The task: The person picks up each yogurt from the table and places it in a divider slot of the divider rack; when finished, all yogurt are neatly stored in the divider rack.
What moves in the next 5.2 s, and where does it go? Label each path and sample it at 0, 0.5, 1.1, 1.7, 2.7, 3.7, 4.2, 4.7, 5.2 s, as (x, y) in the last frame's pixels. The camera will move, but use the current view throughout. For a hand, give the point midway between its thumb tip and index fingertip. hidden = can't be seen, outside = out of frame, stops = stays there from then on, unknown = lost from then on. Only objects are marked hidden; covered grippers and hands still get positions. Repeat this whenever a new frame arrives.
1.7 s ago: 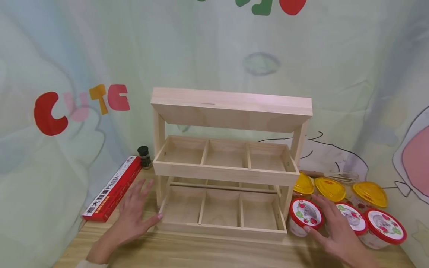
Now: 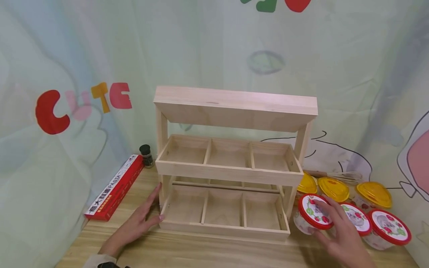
red-lidded yogurt cup: (314, 214) (309, 214) (282, 213) (261, 205) (226, 201) (194, 196) (184, 198) (183, 202) (184, 203)
right hand: (300, 216) (293, 214) (269, 213) (250, 204) (216, 202) (186, 196) (176, 197) (176, 202) (184, 202)

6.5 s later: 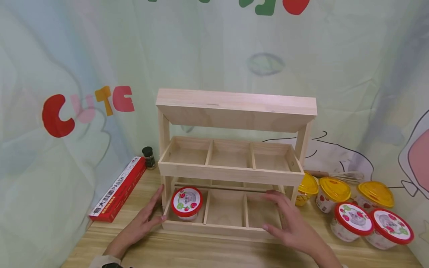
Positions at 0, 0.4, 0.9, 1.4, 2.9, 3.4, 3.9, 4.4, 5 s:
red-lidded yogurt cup: (351, 221) (351, 221) (351, 221) (351, 221) (346, 222) (346, 221) (338, 218) (319, 216) (291, 214)
right hand: (254, 209) (275, 211) (307, 210) (331, 213) (327, 214) (328, 212) (317, 213) (300, 212) (273, 212)

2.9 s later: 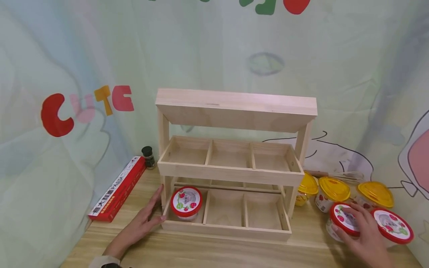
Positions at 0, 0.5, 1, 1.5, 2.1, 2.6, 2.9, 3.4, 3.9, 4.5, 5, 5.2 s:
red-lidded yogurt cup: (346, 222) (346, 221) (338, 219) (319, 216) (291, 214) (268, 208) (253, 206) (236, 201) (225, 204) stops
right hand: (327, 214) (328, 213) (317, 213) (299, 213) (273, 212) (252, 207) (238, 205) (221, 202) (210, 206) (211, 214) (228, 210) (240, 210)

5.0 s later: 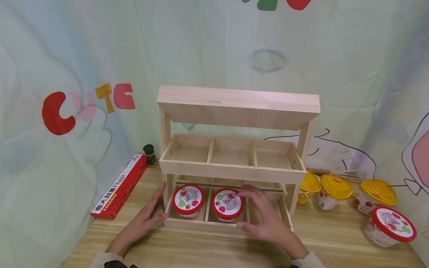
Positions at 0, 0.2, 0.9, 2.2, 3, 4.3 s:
red-lidded yogurt cup: (391, 226) (391, 226) (391, 226) (391, 226) (386, 226) (382, 225)
right hand: (229, 208) (242, 208) (277, 209) (347, 209) (368, 214) (359, 216)

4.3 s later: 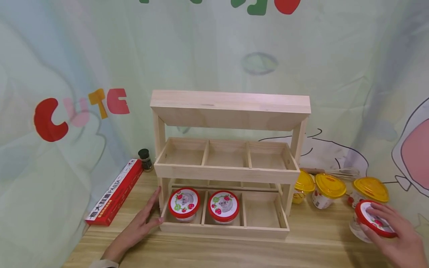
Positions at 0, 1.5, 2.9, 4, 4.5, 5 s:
red-lidded yogurt cup: (374, 221) (312, 214) (272, 205) (267, 210) stops
right hand: (353, 214) (292, 213) (257, 206) (257, 214) (274, 209) (287, 200)

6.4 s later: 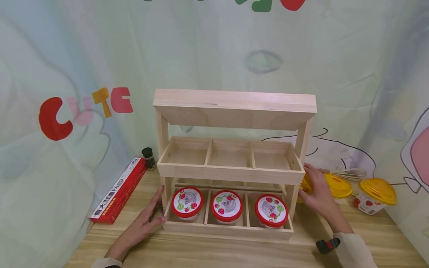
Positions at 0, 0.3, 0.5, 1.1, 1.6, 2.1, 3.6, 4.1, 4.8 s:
yellow-lidded yogurt cup: (305, 187) (304, 186) (304, 186) (308, 180) (319, 175) (327, 170) (305, 144) (271, 139) (228, 139)
right hand: (287, 177) (286, 179) (286, 180) (292, 177) (302, 173) (311, 168) (292, 143) (256, 138) (212, 138)

